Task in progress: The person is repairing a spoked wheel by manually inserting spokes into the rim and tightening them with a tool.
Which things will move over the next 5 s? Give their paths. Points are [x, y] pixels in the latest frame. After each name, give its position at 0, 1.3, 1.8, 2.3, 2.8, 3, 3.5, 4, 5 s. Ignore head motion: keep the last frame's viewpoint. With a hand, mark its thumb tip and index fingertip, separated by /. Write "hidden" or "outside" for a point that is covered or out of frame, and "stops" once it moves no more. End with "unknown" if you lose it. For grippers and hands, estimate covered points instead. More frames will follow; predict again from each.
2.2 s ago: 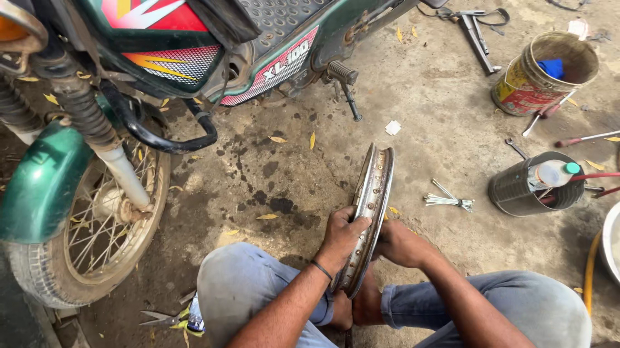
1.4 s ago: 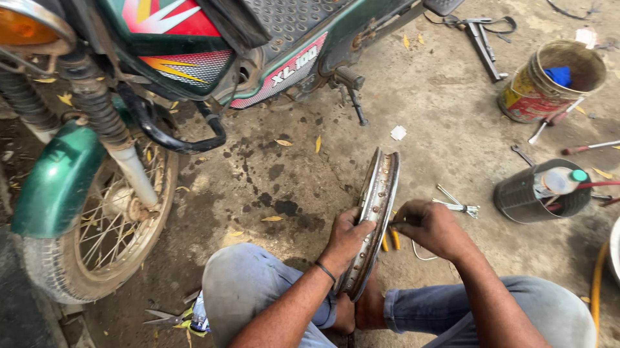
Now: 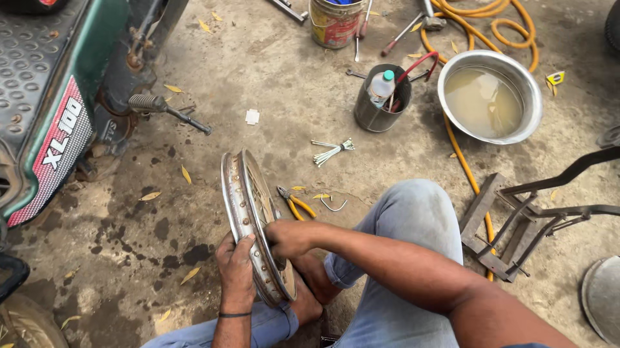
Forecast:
chrome spoked wheel rim: [258, 228] [256, 240] [247, 232] [245, 232] [245, 235] [248, 236] stops
right hand: [274, 254]/[271, 248] [267, 249]/[264, 245] [275, 238]/[276, 235] [275, 227]/[278, 222] [277, 221]/[280, 215] [270, 255]/[269, 251] [277, 244]/[277, 245] [277, 222]/[276, 218] [277, 245]/[281, 241]

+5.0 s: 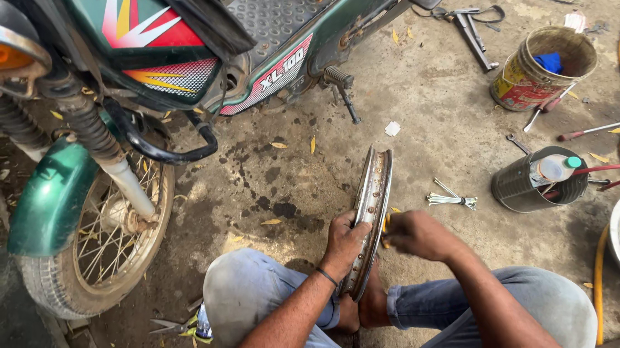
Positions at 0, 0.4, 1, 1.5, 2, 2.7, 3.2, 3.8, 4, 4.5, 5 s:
chrome spoked wheel rim: [369, 221] [367, 222] [365, 222] [368, 225] [366, 233] [363, 220] [359, 231] [364, 217] stops
small metal spoke wrench: [387, 234] [388, 229] [388, 221] hidden hidden [379, 229] [385, 214] [394, 210] [392, 221] [390, 217] [387, 213]
left hand: [368, 226]/[372, 228] [368, 225]/[371, 225] [365, 224]/[371, 223] [368, 220]/[368, 217] [461, 298]/[461, 257] [361, 214]/[365, 215] [366, 223]/[368, 221] stops
right hand: [385, 241]/[389, 241] [380, 240]/[384, 242] [392, 226]/[398, 219] [372, 246]/[368, 239] [384, 261]/[381, 266] [374, 225]/[376, 229] [395, 208]/[394, 192] [403, 217]/[403, 206] [397, 224]/[397, 217] [371, 245]/[369, 245] [391, 215]/[393, 204]

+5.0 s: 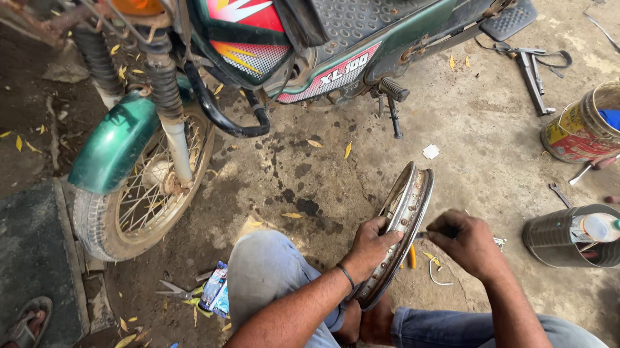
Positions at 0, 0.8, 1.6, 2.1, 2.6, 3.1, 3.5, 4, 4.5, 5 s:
chrome spoked wheel rim: [398, 233] [391, 231] [388, 234] [388, 237] [394, 233] [400, 223] [399, 223] [390, 233] [396, 227] [384, 242]
small metal spoke wrench: [422, 235] hidden hidden hidden [433, 229] [427, 228] [417, 233] [420, 232] [422, 230] [425, 228]
left hand: [399, 235]/[401, 234] [397, 229]/[397, 236] [394, 225]/[394, 234] [397, 227]/[397, 238] [405, 233]/[401, 237] [400, 218]/[398, 222] [403, 221]/[393, 222] [405, 217]/[411, 216] [402, 228]/[411, 224] [402, 229]/[396, 231]
right hand: [427, 238]/[431, 228] [403, 255]/[403, 255] [396, 248]/[396, 268] [392, 250]/[391, 271] [431, 239]/[430, 232] [412, 237]/[433, 241] [417, 238]/[419, 231] [435, 219]/[437, 223] [422, 230]/[423, 243] [428, 238]/[424, 229]

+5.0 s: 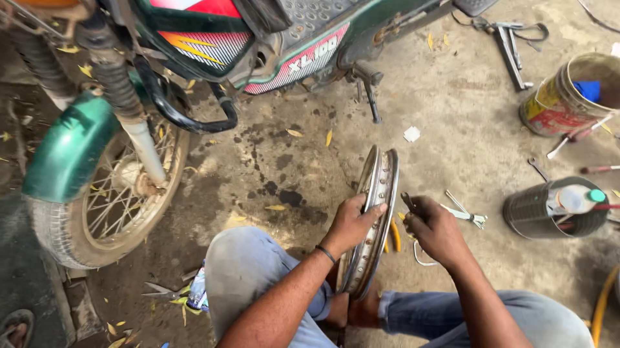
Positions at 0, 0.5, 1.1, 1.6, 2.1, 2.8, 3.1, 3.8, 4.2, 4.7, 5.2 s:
chrome spoked wheel rim: [369, 220] [377, 215] [373, 213] [371, 212] [374, 211] [367, 209] [375, 207] [388, 199] [384, 197] [372, 210] [376, 210]
small metal spoke wrench: [409, 202] hidden hidden hidden hidden [399, 206] [404, 200] [416, 187] [416, 193] [402, 201] [409, 201]
left hand: [385, 206]/[381, 208] [390, 199]/[377, 225] [390, 196]/[387, 207] [389, 194]/[385, 204] [389, 195]/[381, 206] [379, 197]/[373, 195] [380, 208]/[375, 201] [387, 218]/[372, 218] [388, 199]/[376, 217] [384, 197]/[379, 211] [389, 199]/[382, 219]
right hand: [412, 211]/[408, 202] [398, 214]/[397, 219] [405, 190]/[403, 194] [416, 190]/[413, 209] [409, 200]/[412, 217] [393, 201]/[389, 199] [402, 201]/[402, 195] [412, 179]/[414, 180] [416, 195]/[423, 191] [399, 205]/[401, 202] [405, 206]/[404, 204]

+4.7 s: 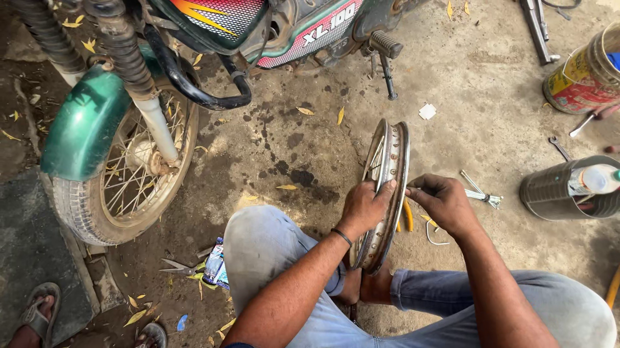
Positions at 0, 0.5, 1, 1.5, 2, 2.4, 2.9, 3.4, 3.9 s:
chrome spoked wheel rim: [381, 196] [385, 196] [391, 206] [390, 207] [399, 209] [384, 200] [394, 187] [391, 188] [391, 204]
small metal spoke wrench: [411, 189] [417, 189] hidden hidden hidden [427, 183] [421, 189] [416, 190] hidden
left hand: [394, 183]/[387, 198] [399, 185]/[390, 205] [403, 198]/[406, 202] [399, 187]/[387, 202] [403, 207]/[387, 198] [393, 185]/[391, 197] [390, 169]/[392, 186] [396, 187]/[396, 189] [395, 189]/[391, 196]
right hand: [408, 192]/[410, 189] [413, 194]/[412, 191] [416, 176]/[419, 177] [412, 195]/[421, 213] [413, 194]/[421, 194] [432, 185]/[443, 189] [421, 192]/[432, 192] [425, 186]/[429, 184] [407, 204]/[421, 207]

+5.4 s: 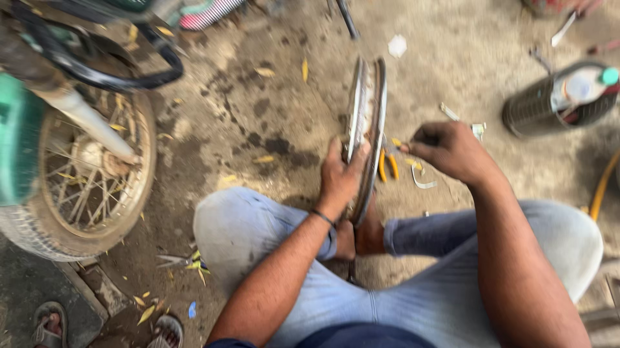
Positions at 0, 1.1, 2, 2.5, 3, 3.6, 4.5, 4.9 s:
chrome spoked wheel rim: [365, 141] [356, 151] [359, 153] [359, 136] [354, 142] [366, 125] [357, 152] [356, 158]
small metal spoke wrench: [398, 148] hidden [394, 156] [396, 143] [402, 144] [403, 148] [390, 148] [385, 148]
left hand: [365, 146]/[355, 144] [368, 154]/[370, 167] [362, 140]/[363, 143] [362, 155]/[348, 149] [352, 137]/[356, 161] [363, 148]/[351, 153] [363, 149]/[359, 161] [361, 153]/[361, 163]
right hand: [403, 151]/[418, 150] [421, 168]/[426, 164] [401, 154]/[416, 152] [406, 144]/[422, 144] [410, 141]/[425, 139] [412, 145]/[426, 145] [369, 159]/[373, 163] [380, 153]/[380, 152]

